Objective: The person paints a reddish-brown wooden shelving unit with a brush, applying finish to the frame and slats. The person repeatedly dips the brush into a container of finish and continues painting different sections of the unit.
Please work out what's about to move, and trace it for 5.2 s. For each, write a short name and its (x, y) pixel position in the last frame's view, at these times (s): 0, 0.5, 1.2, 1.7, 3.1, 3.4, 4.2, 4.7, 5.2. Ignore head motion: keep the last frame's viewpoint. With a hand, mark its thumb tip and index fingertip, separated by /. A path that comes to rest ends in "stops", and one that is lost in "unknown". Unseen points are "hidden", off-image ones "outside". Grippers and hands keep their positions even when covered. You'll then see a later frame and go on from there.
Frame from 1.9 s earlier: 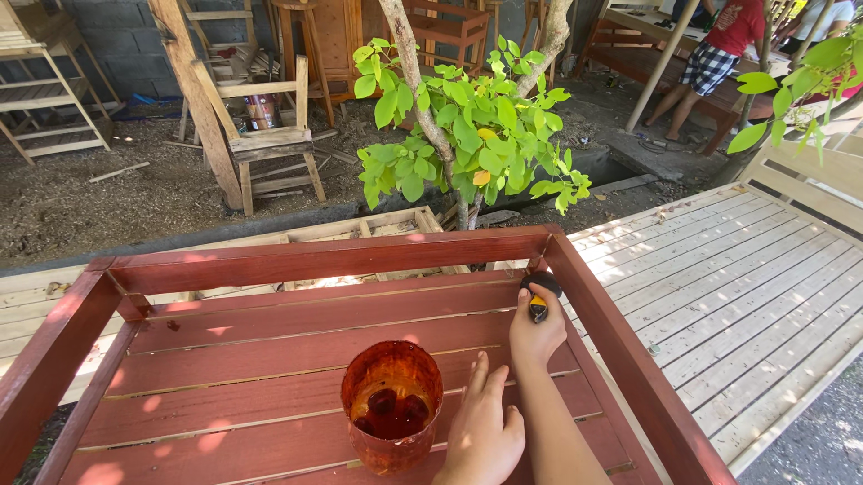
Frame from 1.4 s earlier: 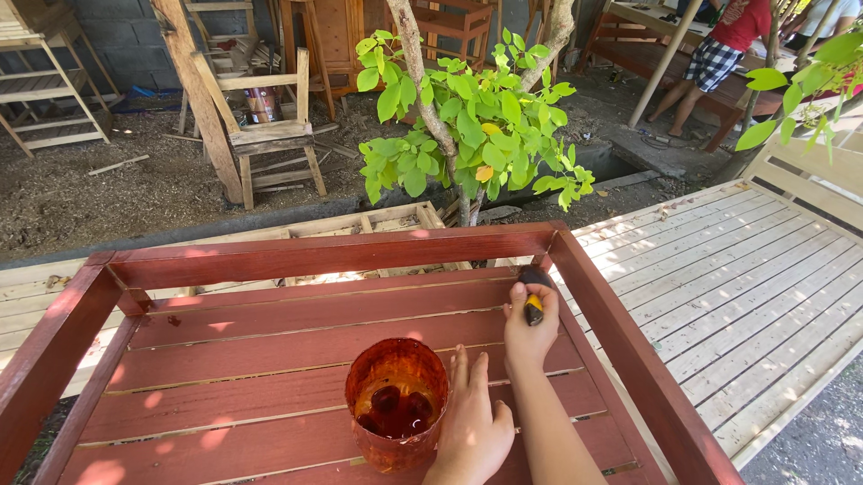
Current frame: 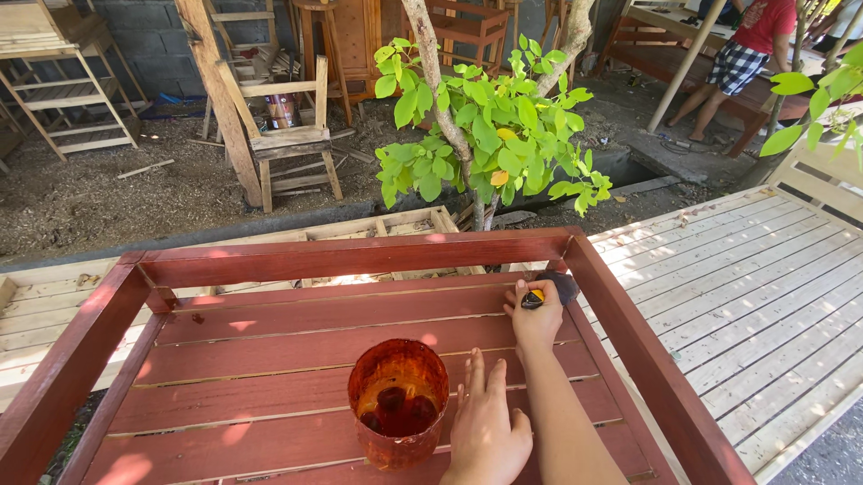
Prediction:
paintbrush with yellow and black handle: (542, 294) (551, 291) (545, 302) (540, 306) (586, 431) (586, 480) outside outside outside
left hand: (513, 417)/(494, 363) (512, 416)/(494, 364) (518, 417)/(501, 363) (521, 409)/(502, 356) (521, 438)/(503, 371) (509, 446)/(491, 376) (528, 452)/(507, 383) outside/(544, 418) outside
right hand: (519, 281)/(523, 289) (532, 280)/(534, 288) (522, 299)/(527, 307) (518, 303)/(524, 310) (556, 442)/(584, 408) outside/(579, 436) outside/(633, 474) outside/(728, 482) outside

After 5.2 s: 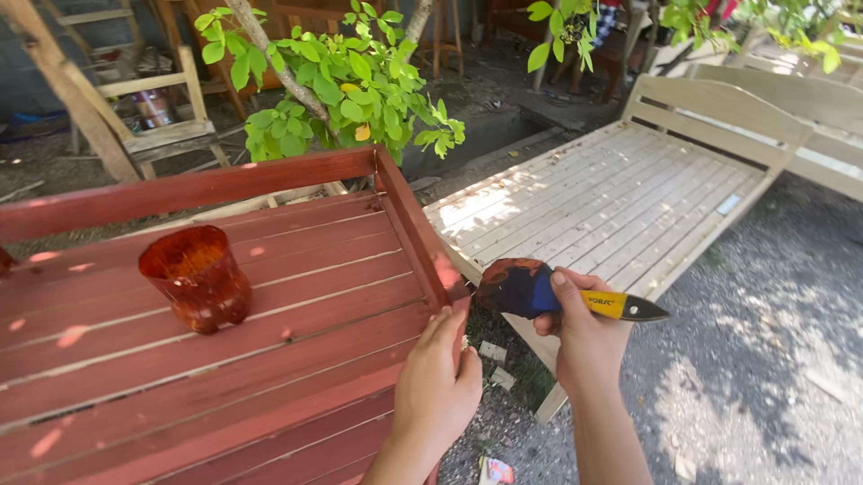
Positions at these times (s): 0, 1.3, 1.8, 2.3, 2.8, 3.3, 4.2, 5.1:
paintbrush with yellow and black handle: (566, 296) (439, 263) (424, 290) (426, 289) (420, 306) (408, 282) (394, 222) (399, 217)
left hand: (469, 350)/(456, 310) (473, 313)/(448, 305) (471, 354)/(442, 354) (473, 349)/(443, 347) (457, 348)/(434, 356) (454, 347)/(438, 357) (453, 333)/(426, 339) (439, 311)/(400, 291)
right hand: (561, 276)/(559, 277) (433, 270)/(422, 263) (425, 308)/(405, 296) (424, 303)/(405, 293) (421, 318)/(399, 312) (407, 291)/(388, 284) (388, 225)/(378, 219) (396, 221)/(385, 216)

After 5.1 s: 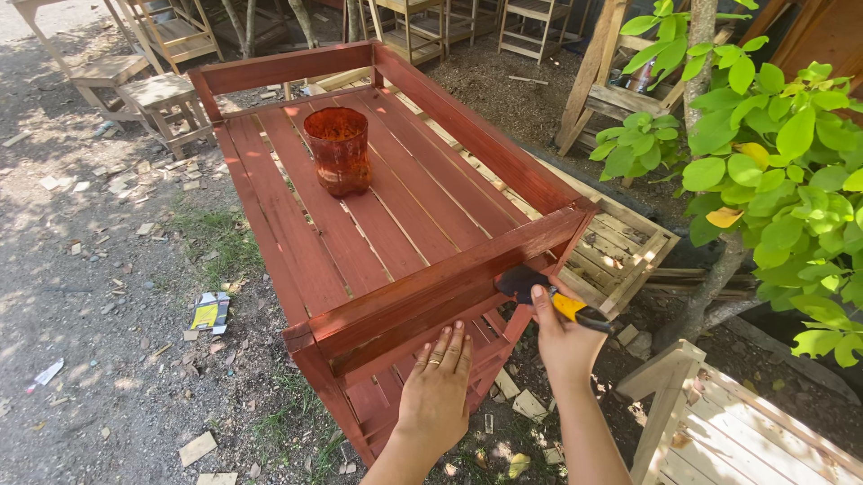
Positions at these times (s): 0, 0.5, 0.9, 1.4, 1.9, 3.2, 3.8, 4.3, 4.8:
paintbrush with yellow and black handle: (553, 298) (578, 289) (542, 320) (575, 289) (610, 307) (572, 323) (556, 331) (555, 294) (549, 293)
right hand: (538, 292)/(549, 281) (565, 279)/(574, 270) (529, 314)/(539, 299) (565, 279)/(573, 273) (604, 291)/(601, 293) (580, 336)/(553, 306) (561, 341)/(540, 310) (569, 303)/(541, 284) (566, 314)/(534, 280)

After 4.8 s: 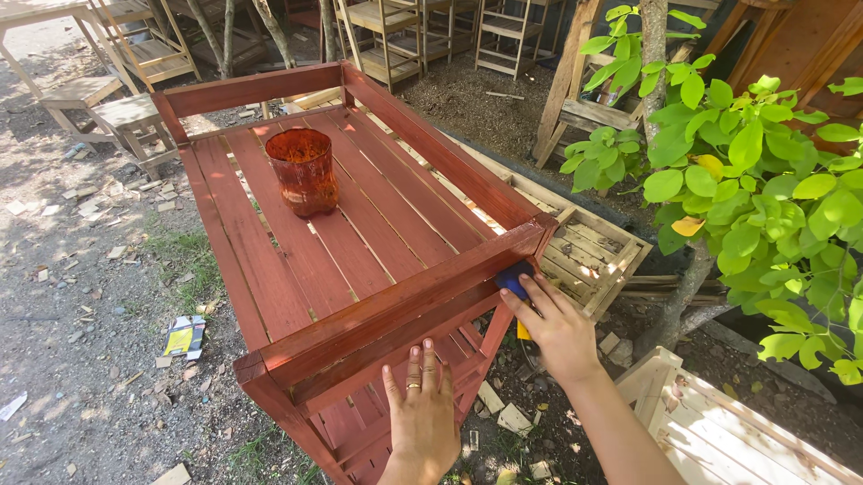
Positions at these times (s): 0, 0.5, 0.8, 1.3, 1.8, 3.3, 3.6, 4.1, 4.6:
paintbrush with yellow and black handle: (522, 307) (524, 320) (474, 371) (360, 433) (515, 344) (385, 389) (455, 422) outside outside
left hand: (444, 421)/(440, 362) (443, 422)/(440, 361) (417, 458)/(402, 389) outside/(315, 438) (337, 484)/(309, 429) (360, 470)/(349, 454) (355, 475)/(353, 445) outside/(416, 411) outside/(425, 397)
right hand: (539, 327)/(506, 294) (516, 319)/(507, 297) (465, 368)/(455, 344) (358, 436)/(337, 412) (498, 345)/(506, 320) (372, 392)/(383, 364) (441, 420)/(462, 396) outside/(532, 483) outside

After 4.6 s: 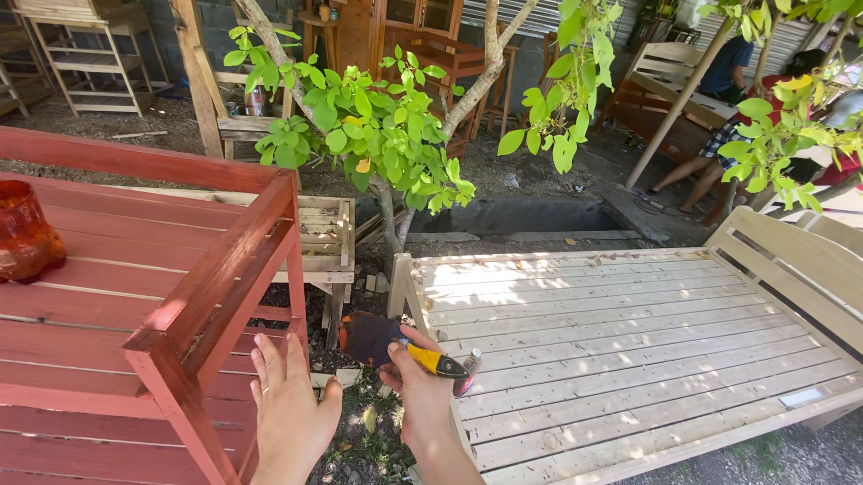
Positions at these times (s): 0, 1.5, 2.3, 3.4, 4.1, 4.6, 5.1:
paintbrush with yellow and black handle: (403, 350) (280, 380) (265, 414) (259, 441) (311, 339) (284, 394) (296, 345)
left hand: (334, 381)/(287, 330) (222, 452)/(157, 445) (194, 482)/(153, 446) (202, 479)/(172, 432) (199, 479)/(169, 432) (211, 475)/(190, 431) (250, 445)/(232, 400)
right hand: (394, 349)/(404, 330) (270, 392)/(257, 364) (249, 419)/(249, 384) (246, 450)/(239, 414) (297, 344)/(301, 323) (271, 398)/(275, 371) (280, 348)/(285, 326)

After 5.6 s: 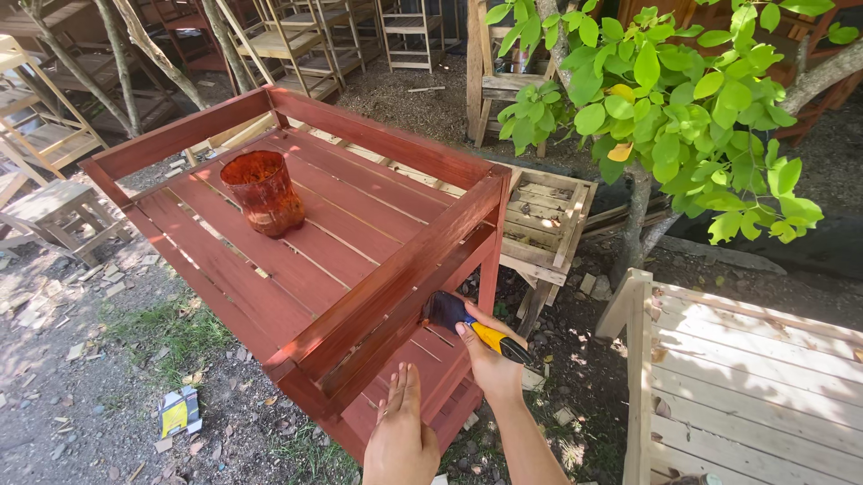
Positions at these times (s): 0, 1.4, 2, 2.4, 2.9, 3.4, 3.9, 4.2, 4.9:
paintbrush with yellow and black handle: (475, 329) (499, 306) (543, 260) (514, 293) (542, 260) (520, 290) (543, 263) (527, 262) (511, 298)
left hand: (417, 428)/(404, 365) (444, 404)/(419, 351) (431, 400)/(390, 362) (430, 393)/(380, 352) (441, 390)/(413, 342) (461, 396)/(425, 340) (447, 403)/(412, 350) (443, 406)/(407, 353) (444, 410)/(406, 357)
right hand: (462, 326)/(470, 305) (490, 296)/(497, 282) (539, 250)/(545, 241) (510, 283)/(515, 271) (536, 248)/(543, 242) (516, 278)/(518, 270) (539, 250)/(545, 244) (527, 252)/(536, 245) (507, 287)/(513, 277)

